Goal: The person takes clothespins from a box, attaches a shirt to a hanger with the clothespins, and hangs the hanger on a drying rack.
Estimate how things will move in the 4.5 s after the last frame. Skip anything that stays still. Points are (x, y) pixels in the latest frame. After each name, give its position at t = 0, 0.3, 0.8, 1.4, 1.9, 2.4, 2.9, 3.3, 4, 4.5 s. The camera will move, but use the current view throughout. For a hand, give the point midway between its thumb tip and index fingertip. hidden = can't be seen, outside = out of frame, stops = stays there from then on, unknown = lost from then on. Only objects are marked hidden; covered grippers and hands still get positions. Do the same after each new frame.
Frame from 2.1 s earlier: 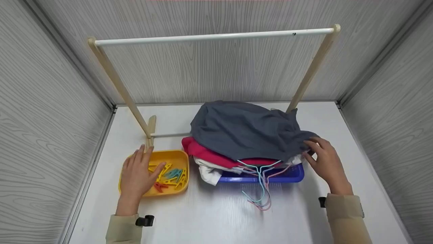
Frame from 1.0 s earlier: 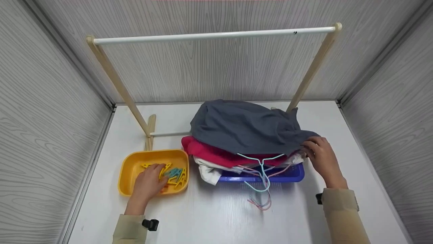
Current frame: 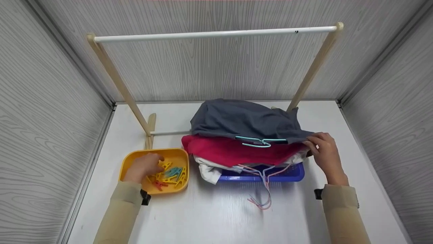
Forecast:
mint green hanger: (262, 141) (262, 140) (261, 138) (261, 131) (259, 116) (258, 116) (257, 117) (256, 116) (254, 111) (249, 109)
yellow clothespin: (166, 165) (166, 165) (167, 164) (164, 164) (162, 161) (161, 156) (166, 150) (171, 149) (178, 143) (189, 139)
left hand: (163, 162) (165, 163) (164, 163) (160, 163) (155, 161) (158, 154) (161, 148) (167, 147) (173, 138) (184, 136)
right hand: (302, 137) (302, 137) (302, 138) (302, 136) (304, 130) (303, 129) (303, 129) (303, 128) (303, 127) (301, 124)

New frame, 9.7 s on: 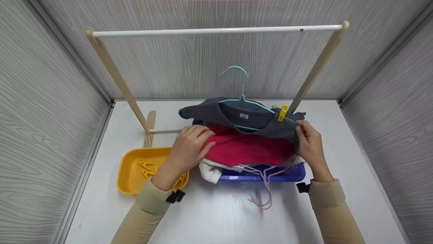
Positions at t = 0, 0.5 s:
mint green hanger: (242, 98) (256, 93)
yellow clothespin: (282, 113) (296, 109)
left hand: (212, 135) (178, 152)
right hand: (292, 122) (302, 118)

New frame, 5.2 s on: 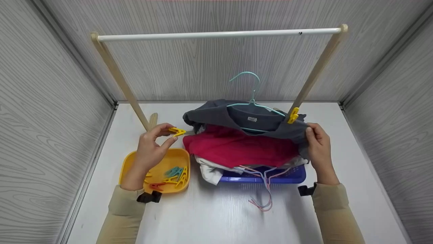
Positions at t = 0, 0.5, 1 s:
yellow clothespin: (178, 131) (185, 126) (191, 118)
left hand: (173, 129) (178, 120) (184, 111)

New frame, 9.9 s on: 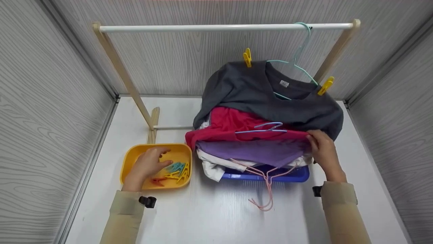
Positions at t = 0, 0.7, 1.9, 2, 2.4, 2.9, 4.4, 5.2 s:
red shirt: (247, 127) (253, 126) (257, 114) (257, 115) (256, 115) (256, 115) (255, 116) (253, 123)
light blue hanger: (271, 129) (273, 106) (289, 85) (289, 85) (287, 87) (287, 87) (280, 88) (265, 94)
teal clothespin: (173, 167) (173, 167) (173, 167) (173, 167) (174, 166) (173, 166) (167, 159) (178, 145)
left hand: (169, 153) (170, 156) (172, 163) (172, 163) (171, 164) (170, 166) (161, 155) (172, 140)
right hand: (304, 132) (317, 114) (319, 117) (318, 117) (317, 118) (317, 118) (315, 119) (308, 122)

